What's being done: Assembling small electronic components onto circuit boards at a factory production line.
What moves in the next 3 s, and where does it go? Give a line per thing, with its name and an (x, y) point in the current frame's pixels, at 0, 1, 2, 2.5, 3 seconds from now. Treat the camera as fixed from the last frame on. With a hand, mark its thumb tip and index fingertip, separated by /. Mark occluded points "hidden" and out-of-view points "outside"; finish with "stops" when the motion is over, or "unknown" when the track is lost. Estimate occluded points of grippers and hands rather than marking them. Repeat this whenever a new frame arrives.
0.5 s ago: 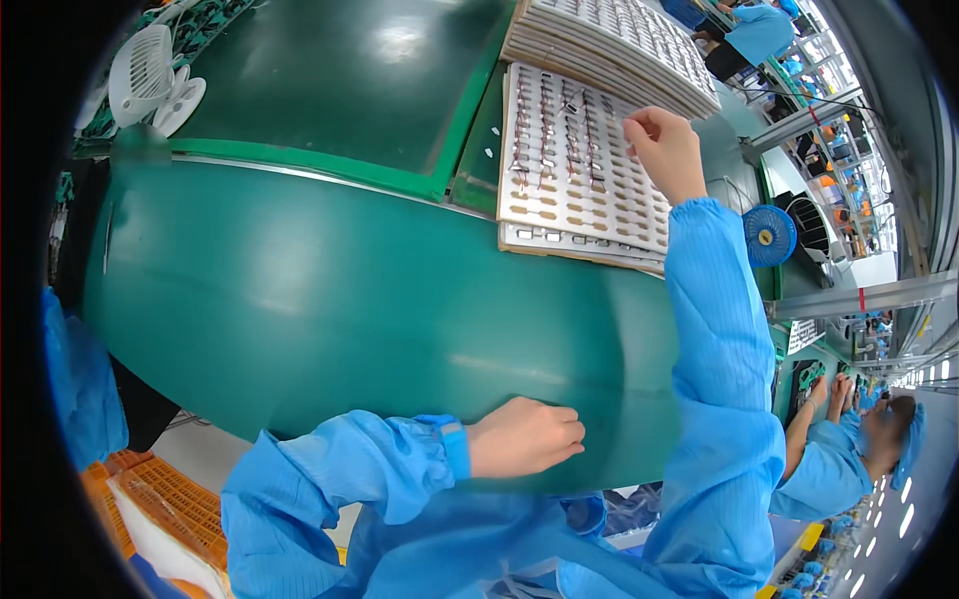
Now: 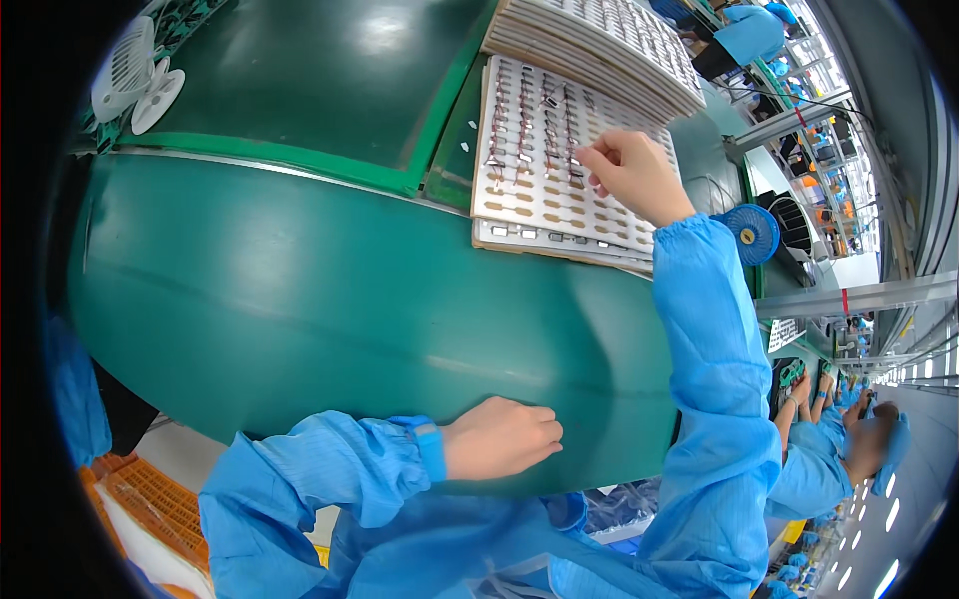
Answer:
small wired electronic components: (550, 102) (553, 103) (569, 149) (634, 168) (581, 294)
left hand: (554, 453)/(539, 444) (554, 452)/(541, 444) (555, 436)/(550, 427) (558, 436)/(555, 429) (533, 475)/(535, 462)
right hand: (581, 153)/(591, 166) (569, 110)/(565, 107) (569, 176)/(576, 179) (626, 184)/(615, 186) (584, 314)/(572, 310)

